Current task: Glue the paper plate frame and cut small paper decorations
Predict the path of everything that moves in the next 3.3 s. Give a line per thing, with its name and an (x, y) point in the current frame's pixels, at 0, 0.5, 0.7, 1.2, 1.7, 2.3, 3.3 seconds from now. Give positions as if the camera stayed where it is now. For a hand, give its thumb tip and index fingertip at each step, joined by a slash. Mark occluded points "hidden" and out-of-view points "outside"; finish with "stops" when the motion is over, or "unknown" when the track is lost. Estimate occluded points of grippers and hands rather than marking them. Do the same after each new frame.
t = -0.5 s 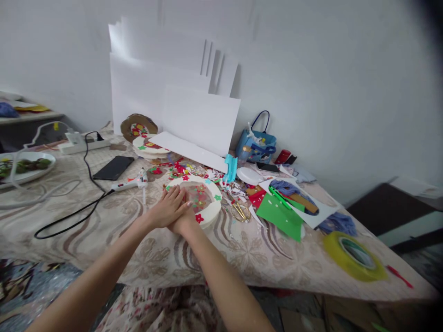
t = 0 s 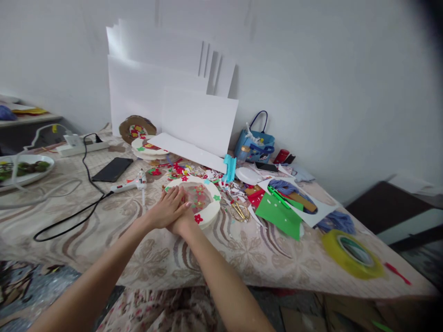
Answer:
white paper plate frame with flower cutouts: (192, 201) (193, 201) (192, 202) (192, 201) (192, 195) (196, 141) (195, 133)
left hand: (188, 206)/(190, 195) (176, 191)/(175, 181) (161, 186)/(164, 191) (171, 188)/(173, 191) (173, 188)/(178, 191) (168, 145)/(170, 145) (166, 137)/(166, 136)

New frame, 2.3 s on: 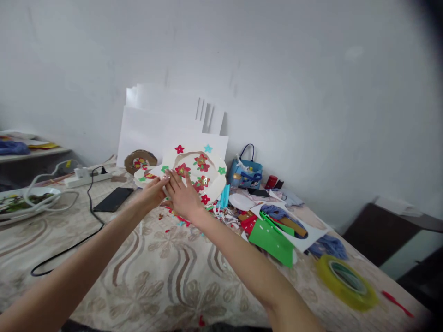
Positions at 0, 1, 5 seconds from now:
white paper plate frame with flower cutouts: (193, 174) (192, 168) (188, 231)
left hand: (170, 178)/(172, 178) (170, 173)/(169, 172) (198, 234)/(194, 217)

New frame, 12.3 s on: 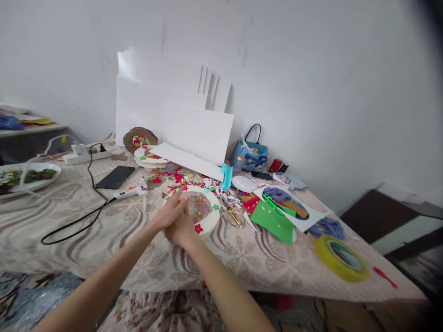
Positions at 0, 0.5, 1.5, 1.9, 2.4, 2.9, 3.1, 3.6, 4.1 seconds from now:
white paper plate frame with flower cutouts: (191, 210) (191, 210) (193, 201) (195, 170) (197, 169) (195, 171) (195, 171) (194, 174) (193, 181)
left hand: (186, 198)/(184, 189) (164, 206)/(161, 209) (177, 204)/(172, 206) (172, 180)/(170, 173) (174, 179)/(171, 173) unknown
right hand: (159, 220)/(162, 202) (160, 220)/(166, 204) (157, 215)/(167, 193) (158, 190)/(163, 168) stops

